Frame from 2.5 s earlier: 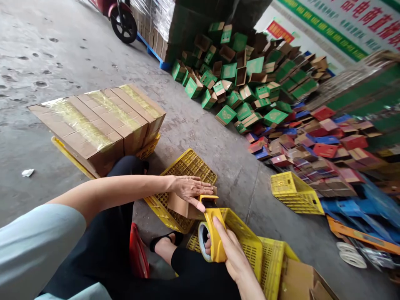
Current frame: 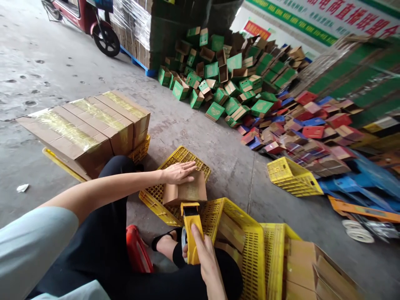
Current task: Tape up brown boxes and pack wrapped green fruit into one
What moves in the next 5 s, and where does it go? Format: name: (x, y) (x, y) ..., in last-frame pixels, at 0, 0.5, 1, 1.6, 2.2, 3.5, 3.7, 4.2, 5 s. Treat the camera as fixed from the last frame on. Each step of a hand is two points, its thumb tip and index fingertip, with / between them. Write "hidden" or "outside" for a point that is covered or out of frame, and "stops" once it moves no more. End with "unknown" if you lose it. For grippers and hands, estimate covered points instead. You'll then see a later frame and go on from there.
small brown cardboard box: (186, 189) (188, 190) (173, 190) (172, 187) (174, 188) (175, 187) (175, 187) (177, 188) (179, 189)
yellow tape dispenser: (192, 232) (201, 228) (183, 181) (183, 178) (185, 187) (190, 204) (190, 205) (196, 215) (198, 233)
left hand: (195, 180)/(197, 169) (192, 170)/(181, 176) (173, 153)/(176, 160) (175, 166)/(178, 161) (171, 186)/(179, 170) (174, 193)/(183, 180) (175, 199)/(186, 186) (177, 201)/(187, 188) (178, 206)/(189, 193)
right hand: (193, 223)/(188, 234) (199, 219)/(198, 234) (180, 173)/(181, 183) (180, 172)/(181, 182) (182, 179)/(184, 190) (189, 197)/(189, 208) (189, 196)/(189, 209) (193, 205)/(193, 219) (198, 219)/(196, 236)

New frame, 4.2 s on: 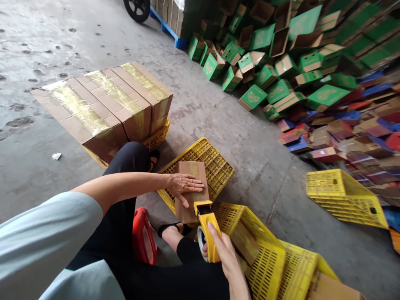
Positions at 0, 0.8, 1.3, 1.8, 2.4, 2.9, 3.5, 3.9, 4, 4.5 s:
small brown cardboard box: (191, 190) (193, 192) (193, 194) (193, 194) (194, 195) (194, 192) (192, 193) (199, 203) (198, 207) (190, 215)
yellow tape dispenser: (208, 231) (208, 253) (206, 254) (207, 272) (199, 264) (197, 258) (197, 257) (223, 261) (231, 260) (219, 225)
left hand: (188, 206)/(202, 192) (188, 213)/(204, 199) (185, 222)/(204, 210) (186, 224)/(204, 214) (183, 237)/(202, 222) (182, 241)/(200, 226) (198, 166)/(192, 164) (190, 163)/(185, 175) (189, 169)/(184, 182) (197, 203)/(214, 181)
right hand: (207, 219)/(204, 232) (210, 238)/(205, 254) (208, 240)/(203, 254) (212, 262)/(204, 277) (201, 250)/(196, 263) (199, 248)/(192, 261) (200, 247)/(192, 261) (226, 254)/(221, 266) (233, 251)/(229, 267) (219, 210)/(217, 228)

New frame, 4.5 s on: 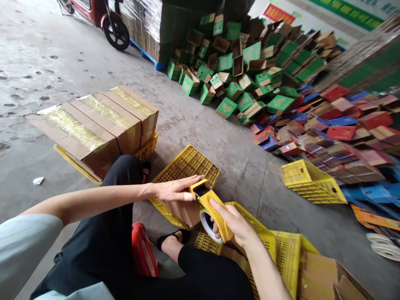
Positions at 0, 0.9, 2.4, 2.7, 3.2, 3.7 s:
small brown cardboard box: (186, 208) (187, 194) (194, 194) (192, 193) (193, 191) (192, 195)
yellow tape dispenser: (211, 212) (214, 221) (228, 246) (224, 247) (226, 253) (235, 284)
left hand: (191, 195)/(203, 176) (183, 200)/(197, 180) (188, 229)/(210, 199) (189, 230)/(212, 202) (192, 230)/(213, 205) (190, 233)/(212, 208)
right hand: (209, 199)/(210, 216) (214, 212)/(216, 227) (221, 234)/(218, 244) (218, 231)/(215, 243) (222, 245)/(216, 257) (224, 260)/(219, 268)

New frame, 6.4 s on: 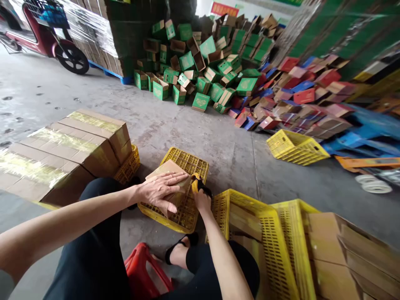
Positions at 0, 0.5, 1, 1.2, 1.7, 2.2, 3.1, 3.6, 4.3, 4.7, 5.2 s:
small brown cardboard box: (168, 185) (168, 187) (170, 197) (173, 202) (176, 201) (174, 205) stops
left hand: (176, 213)/(187, 192) (175, 211)/(189, 186) (145, 176)/(154, 164) (151, 181)/(157, 172) (162, 194)/(157, 179) (167, 214)/(162, 192) (162, 212)/(160, 192) (160, 206)/(155, 187) (164, 207)/(166, 193) (162, 209)/(165, 196) (160, 202)/(157, 187)

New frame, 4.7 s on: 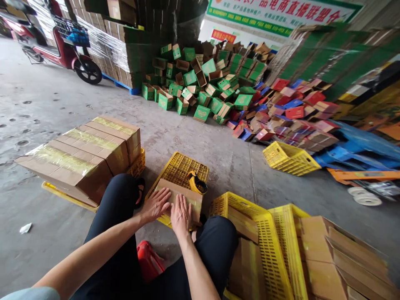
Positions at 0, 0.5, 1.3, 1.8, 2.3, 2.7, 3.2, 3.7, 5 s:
left hand: (168, 204)/(171, 193) (166, 199)/(163, 186) (168, 202)/(173, 192) (167, 202)/(166, 189) (167, 211)/(172, 198) (166, 210)/(169, 198) (167, 211)/(165, 193) (164, 205)/(159, 188) (173, 208)/(173, 192)
right hand: (175, 206)/(177, 196) (193, 208)/(197, 201) (171, 202)/(172, 193) (189, 207)/(197, 200) (170, 213)/(170, 199) (168, 211)/(171, 199) (179, 216)/(186, 205) (187, 220)/(199, 211) (180, 207)/(182, 197)

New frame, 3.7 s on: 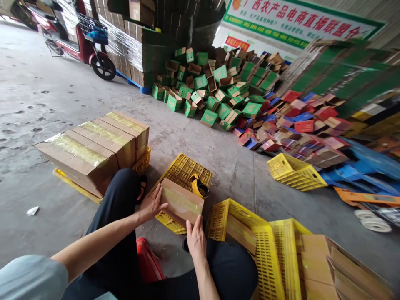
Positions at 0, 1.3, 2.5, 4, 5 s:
small brown cardboard box: (180, 203) (181, 202) (181, 203) (187, 206) (181, 193)
left hand: (167, 204)/(163, 187) (175, 208)/(175, 192) (160, 184)/(163, 182) (168, 190)/(167, 188) (174, 194)/(176, 179)
right hand: (188, 221)/(199, 214) (181, 207)/(184, 198) (159, 197)/(161, 184) (201, 209)/(212, 201) (179, 200)/(185, 188)

